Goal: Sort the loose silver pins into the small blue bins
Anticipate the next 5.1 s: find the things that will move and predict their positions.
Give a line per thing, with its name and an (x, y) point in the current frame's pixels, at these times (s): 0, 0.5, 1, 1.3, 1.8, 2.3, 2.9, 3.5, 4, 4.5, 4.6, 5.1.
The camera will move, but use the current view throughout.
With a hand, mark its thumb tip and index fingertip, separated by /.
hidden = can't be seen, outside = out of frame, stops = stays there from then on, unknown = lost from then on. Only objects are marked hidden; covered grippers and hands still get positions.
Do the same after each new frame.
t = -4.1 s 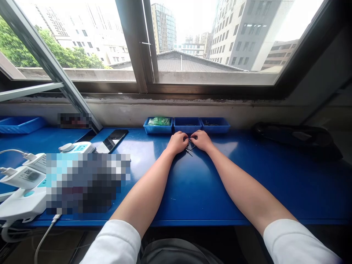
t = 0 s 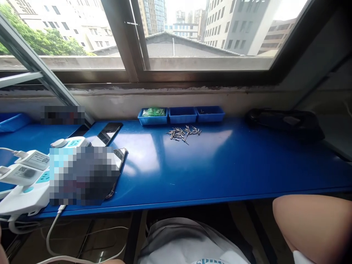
silver pin: hidden hidden hidden hidden hidden hidden (185, 125) (185, 124) (201, 109) hidden hidden hidden

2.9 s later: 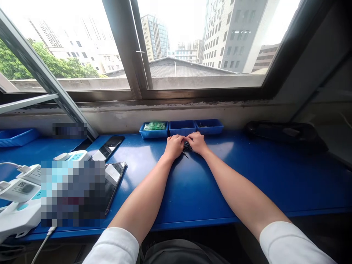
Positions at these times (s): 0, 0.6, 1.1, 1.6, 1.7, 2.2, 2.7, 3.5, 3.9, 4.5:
silver pin: (185, 138) (185, 137) (200, 123) hidden hidden hidden hidden hidden hidden hidden
left hand: (184, 140)/(186, 138) (181, 139)/(184, 141) (176, 138)/(174, 135) (185, 141)/(181, 137) (186, 142)/(182, 138) (187, 143)/(184, 142) (184, 141)/(185, 138) (183, 137)/(185, 139) (183, 136)/(181, 133) (179, 139)/(177, 136)
right hand: (186, 137)/(186, 140) (186, 136)/(186, 136) (198, 133)/(200, 124) (194, 137)/(193, 132) (191, 139)/(192, 134) (188, 141)/(189, 142) (187, 138)/(187, 140) (188, 133)/(187, 137) (188, 134)/(187, 135) (193, 137)/(198, 125)

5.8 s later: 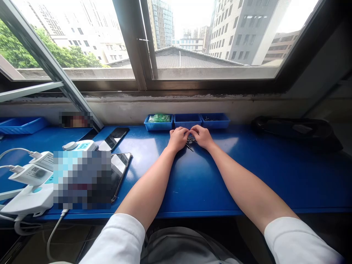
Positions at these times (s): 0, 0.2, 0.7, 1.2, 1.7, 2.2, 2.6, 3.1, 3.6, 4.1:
silver pin: (190, 130) (190, 130) (189, 130) (195, 122) hidden hidden hidden hidden hidden hidden
left hand: (188, 132)/(190, 133) (189, 132)/(190, 131) (186, 129)/(186, 135) (185, 127)/(184, 135) (190, 134)/(186, 130) (196, 143)/(192, 136) (196, 143)/(193, 136) (194, 140)/(193, 135) (193, 139)/(192, 132) (186, 130)/(188, 132)
right hand: (191, 131)/(190, 132) (191, 130)/(190, 132) (192, 131)/(190, 130) (197, 128)/(196, 124) (197, 131)/(198, 124) (193, 136)/(192, 134) (195, 136)/(190, 134) (194, 135)/(191, 133) (194, 134)/(192, 136) (192, 131)/(191, 132)

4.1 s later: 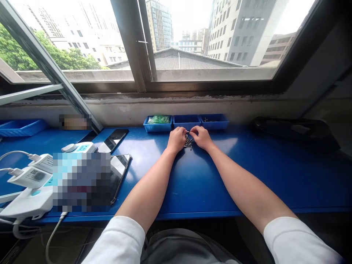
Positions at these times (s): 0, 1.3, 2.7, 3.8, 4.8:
left hand: (185, 131)/(187, 133) (181, 132)/(181, 132) (191, 135)/(189, 134) (197, 144)/(190, 135) (187, 132)/(189, 134)
right hand: (191, 132)/(190, 133) (196, 133)/(202, 120) (195, 128)/(194, 135) (192, 136)/(192, 137) (191, 129)/(193, 129)

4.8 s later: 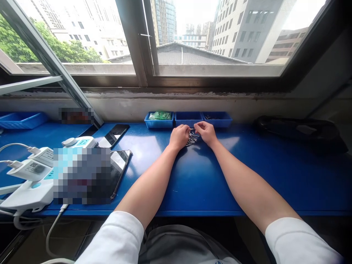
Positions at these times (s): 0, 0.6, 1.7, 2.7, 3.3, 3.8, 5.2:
left hand: (189, 129)/(191, 131) (187, 128)/(189, 131) (186, 131)/(186, 132) (190, 133)/(189, 132) (196, 142)/(193, 132) (198, 144)/(191, 132) (187, 129)/(190, 130)
right hand: (194, 126)/(195, 127) (197, 123)/(194, 127) (191, 133)/(193, 129) (192, 133)/(192, 135) (192, 134)/(192, 135) (194, 135)/(192, 135) (194, 127)/(195, 132)

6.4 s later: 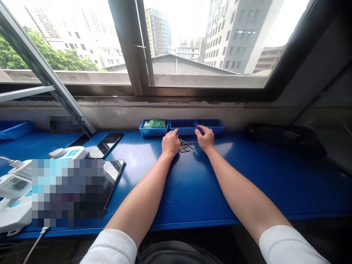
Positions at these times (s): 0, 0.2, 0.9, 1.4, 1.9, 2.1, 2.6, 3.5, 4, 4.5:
silver pin: hidden hidden hidden hidden (187, 136) (188, 135) (186, 136) (203, 124) hidden hidden
left hand: (177, 135)/(179, 129) (176, 136)/(179, 131) (183, 140)/(183, 138) (186, 143)/(184, 140) (184, 138)/(186, 138) (187, 138)/(188, 137) (184, 137)/(185, 138) (186, 141)/(180, 134) (178, 140)/(179, 134) (183, 141)/(181, 137)
right hand: (197, 130)/(197, 127) (199, 134)/(202, 124) (187, 142)/(187, 139) (188, 142)/(188, 143) (188, 136)/(187, 140) (189, 134)/(189, 140) (188, 135)/(188, 138) (204, 132)/(204, 125) (198, 135)/(197, 131) (191, 144)/(190, 145)

